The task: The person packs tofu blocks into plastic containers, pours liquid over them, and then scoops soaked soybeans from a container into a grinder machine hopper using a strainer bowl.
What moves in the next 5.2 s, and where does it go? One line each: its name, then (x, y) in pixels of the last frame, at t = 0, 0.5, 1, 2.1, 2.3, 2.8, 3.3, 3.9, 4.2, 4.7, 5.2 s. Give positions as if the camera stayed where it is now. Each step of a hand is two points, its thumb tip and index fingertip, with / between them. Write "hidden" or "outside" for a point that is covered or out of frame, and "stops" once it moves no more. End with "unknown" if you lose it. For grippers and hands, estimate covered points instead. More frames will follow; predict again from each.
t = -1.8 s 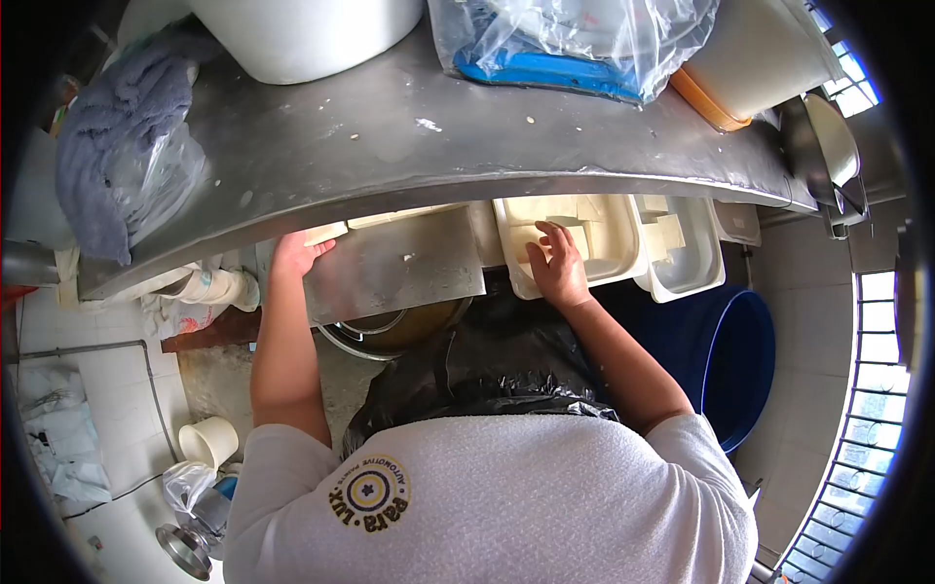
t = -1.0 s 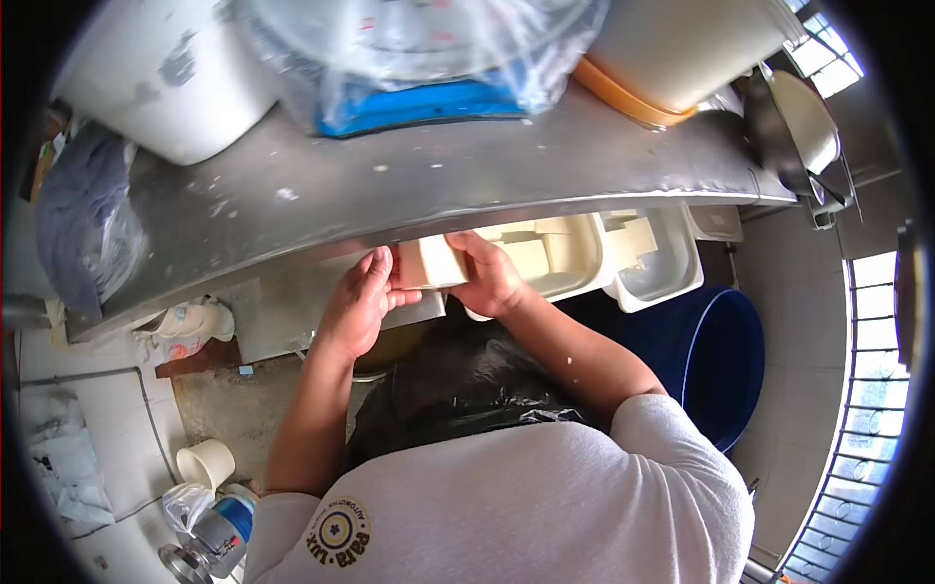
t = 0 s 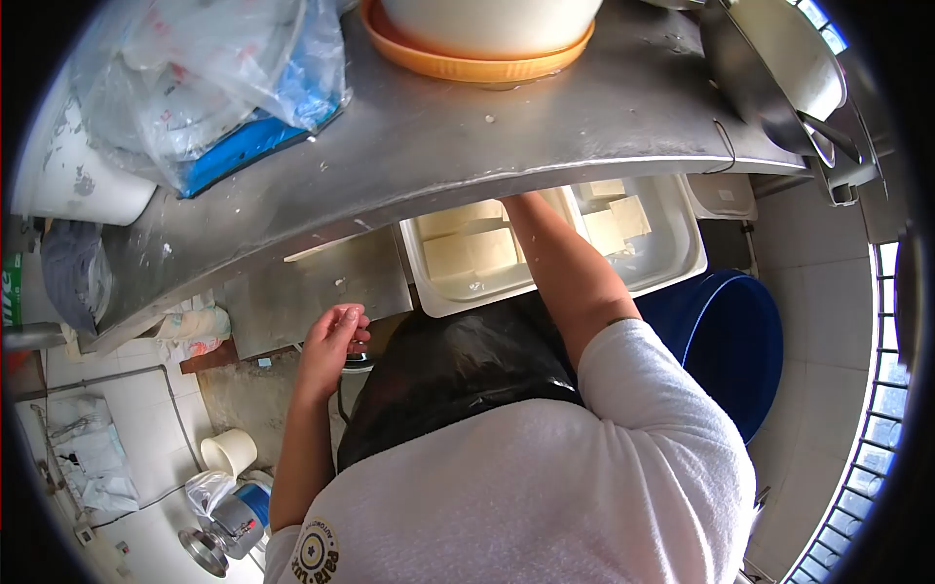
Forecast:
tofu block: (299, 255) (299, 255) (299, 255) (299, 255) (299, 255) (299, 255) (299, 255) (302, 240) (300, 246) (311, 292) (359, 271)
left hand: (350, 310)/(362, 312) (339, 322)/(352, 323) (398, 225)/(402, 227) (479, 177)/(467, 177) (479, 181)/(466, 184) (448, 198)/(444, 193) (273, 245)/(267, 245) (287, 218)/(295, 223) (299, 228)/(299, 225) (300, 286)/(306, 262) (300, 270)/(330, 267)
right hand: (473, 140)/(473, 129) (473, 155)/(473, 147) (471, 141)/(448, 147) (553, 123)/(541, 118) (552, 128)/(549, 123) (507, 136)/(514, 124) (500, 151)/(509, 137) (450, 267)/(450, 236) (447, 264)/(450, 238) (337, 295)/(333, 249) (371, 246)/(356, 248)

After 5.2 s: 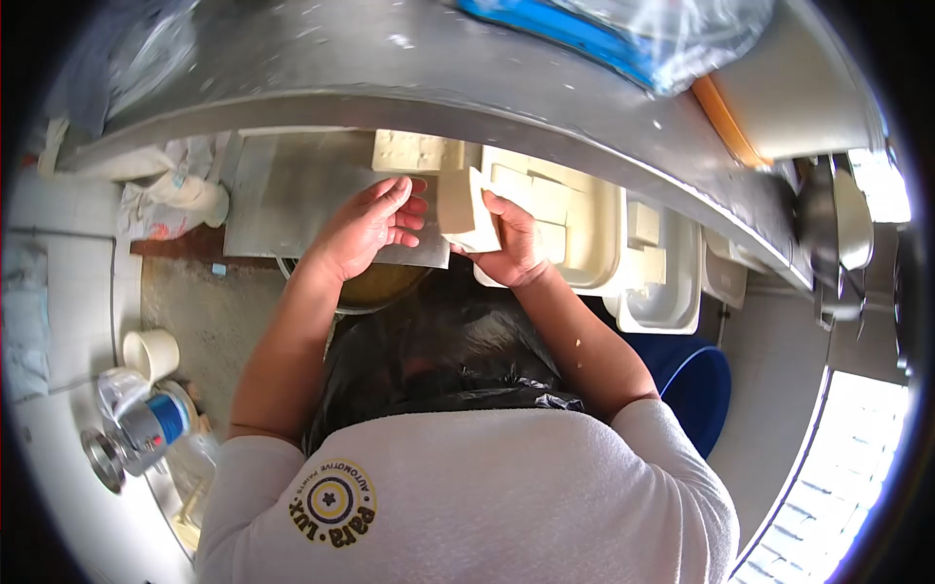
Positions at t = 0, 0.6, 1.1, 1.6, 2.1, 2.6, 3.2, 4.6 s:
tofu block: (467, 209) (325, 68) (312, 60) (278, 76) hidden hidden hidden hidden
tofu block: (441, 153) (441, 153) (441, 153) (441, 153) (441, 153) (429, 178) (427, 180) hidden
flat steel sheet: (321, 190) (321, 190) (321, 190) (316, 196) (334, 208) (342, 215) stops
left hand: (404, 178)/(425, 191) (294, 291)/(308, 282) (277, 325)/(287, 317) (292, 244)/(305, 245) (307, 257)/(312, 255) (307, 279)/(318, 289) (369, 240)/(357, 230) (400, 155)/(363, 157)
right hand: (491, 191)/(462, 185) (332, 47)/(332, 48) (315, 57)/(322, 55) (351, 104)/(357, 91) (439, 208)/(455, 179) (422, 148)/(434, 141) (418, 169)/(441, 151) (680, 189)/(677, 182)

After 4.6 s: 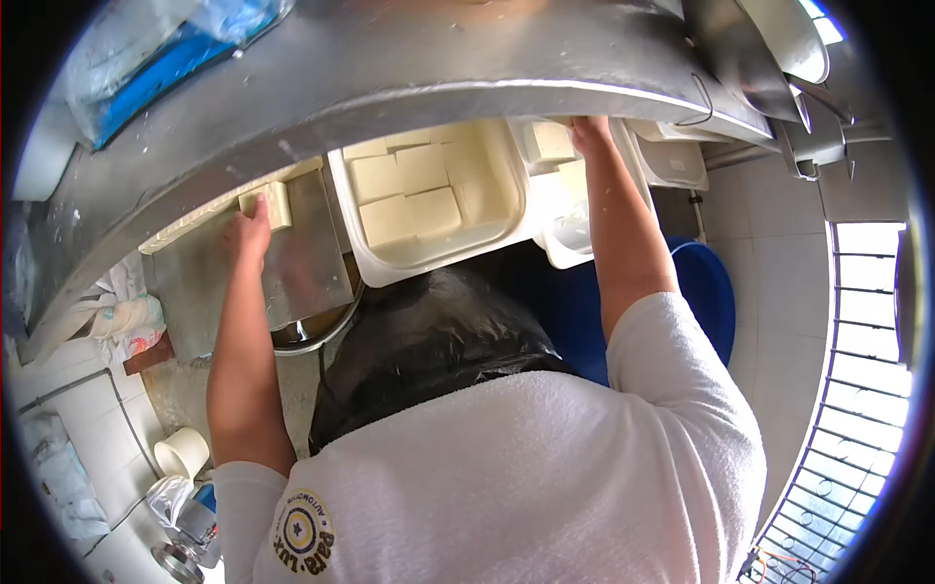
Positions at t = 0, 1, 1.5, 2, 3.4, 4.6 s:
tofu block: (267, 206) (274, 222) (388, 181) (589, 147) (588, 182) (588, 182)
left hand: (263, 197)/(240, 213) (265, 207)/(270, 206) (340, 153)/(361, 140) (293, 280)/(302, 275) (280, 315)/(303, 321) (249, 328)/(260, 323)
right hand: (571, 88)/(567, 81) (535, 115)/(538, 109) (404, 154)/(400, 128) (600, 124)/(587, 120) (589, 201)/(603, 210) (566, 195)/(568, 211)

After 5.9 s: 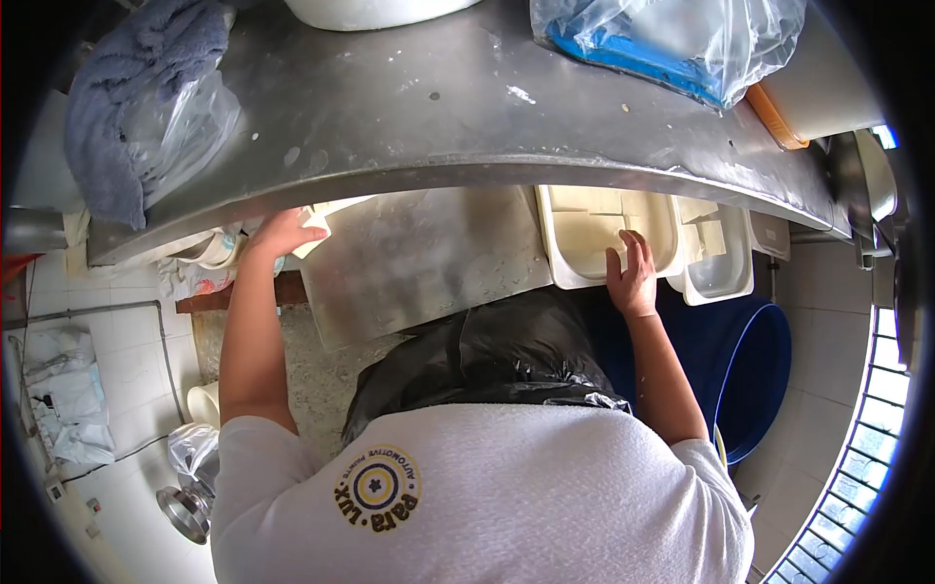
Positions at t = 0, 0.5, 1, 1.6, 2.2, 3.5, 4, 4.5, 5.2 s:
tofu block: (308, 232) (422, 270) (642, 203) hidden hidden hidden hidden hidden hidden
tofu block: (333, 206) (333, 206) (333, 206) (333, 206) (333, 206) (412, 249) (388, 233) (278, 111) (272, 113)
left hand: (324, 230)/(310, 195) (422, 275)/(429, 247) (534, 224)/(534, 223) (439, 305)/(436, 304) (350, 215)/(336, 211) (366, 213)/(400, 221) (333, 247)/(343, 250) (335, 352)/(337, 349) (346, 368)/(348, 363)
right hand: (613, 251)/(623, 232) (542, 252)/(541, 220) (644, 194)/(636, 184) (621, 132)/(622, 126) unknown

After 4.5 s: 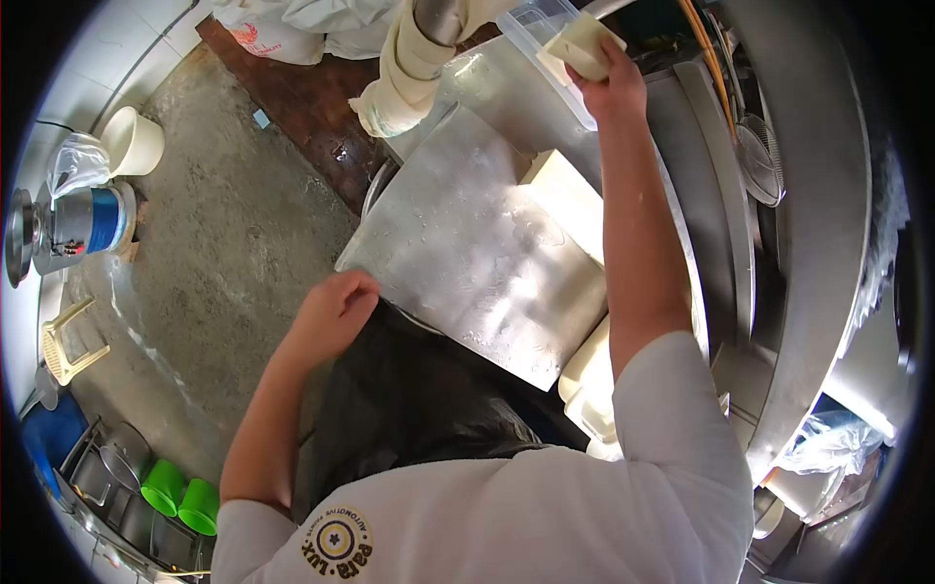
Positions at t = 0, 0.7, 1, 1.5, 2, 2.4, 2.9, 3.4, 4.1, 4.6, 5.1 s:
tofu block: (583, 47) (556, 27) (534, 24) (534, 24) hidden hidden hidden hidden hidden hidden hidden
tofu block: (548, 177) (548, 177) (548, 177) (548, 177) (540, 214) (503, 240) (473, 213) stops
tofu block: (576, 207) (576, 207) (576, 207) (576, 207) (576, 207) hidden hidden hidden (559, 295) (575, 308) (530, 220)
left hand: (373, 300)/(373, 296) (360, 321)/(361, 313) (361, 313)/(363, 308) (593, 173)/(578, 148) (555, 229)/(578, 199) (524, 246)/(522, 217) (499, 218)/(492, 181) (575, 197)/(583, 163) (577, 312)/(580, 282) (600, 268)/(587, 275) (379, 216)/(361, 203)
right hand: (608, 39)/(600, 34) (561, 7)/(574, 2) (606, 71)/(612, 67) (518, 329)/(537, 296) (504, 362)/(531, 320) (513, 354)/(534, 320) (554, 313)/(576, 288) (529, 352)/(558, 320) (534, 357)/(562, 325) (609, 307)/(593, 291) (549, 217)/(543, 209)

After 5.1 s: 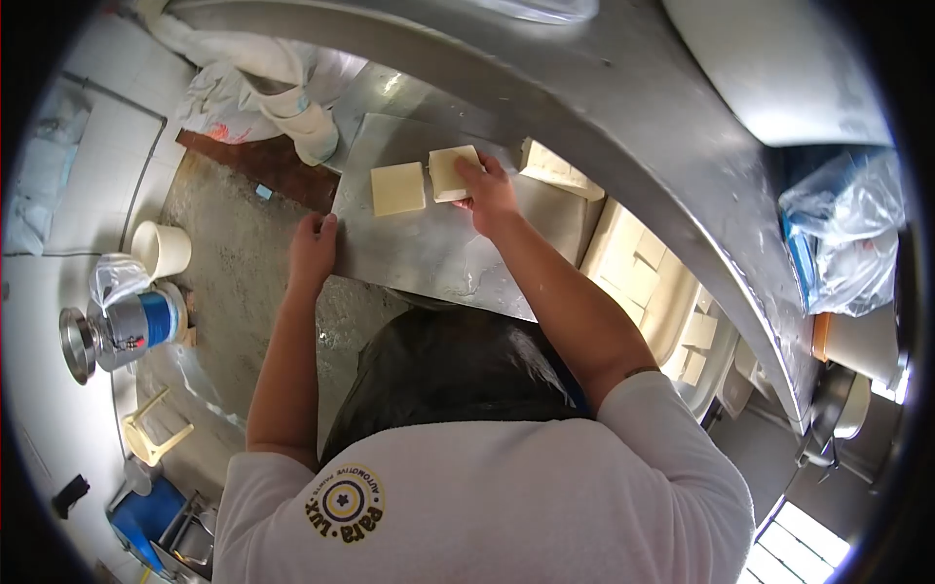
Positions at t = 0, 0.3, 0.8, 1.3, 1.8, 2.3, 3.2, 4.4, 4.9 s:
tofu block: (583, 181) (583, 181) (581, 181) (570, 185) (576, 198) (539, 235) (652, 320) (703, 317) hidden
tofu block: (544, 162) (544, 162) (544, 162) (535, 164) (540, 176) (538, 188) (535, 210) (588, 270) (728, 350)
flat steel sheet: (456, 222) (451, 218) (456, 216) (457, 216) (456, 218) (491, 238) stops
left hand: (329, 218)/(319, 215) (330, 217)/(330, 219) (330, 205)/(329, 207) (330, 205)/(329, 206) (331, 204)/(329, 206) (515, 148)/(512, 117) (547, 219)/(560, 178) (627, 273)/(612, 263) (725, 355)/(719, 342)
right hand: (460, 161)/(463, 158) (447, 176)/(466, 165) (582, 147)/(594, 137) (573, 160)/(586, 151) (602, 167)/(611, 160) (572, 216)/(568, 211) (691, 334)/(680, 309) (724, 305)/(731, 303) (739, 353)/(739, 343)

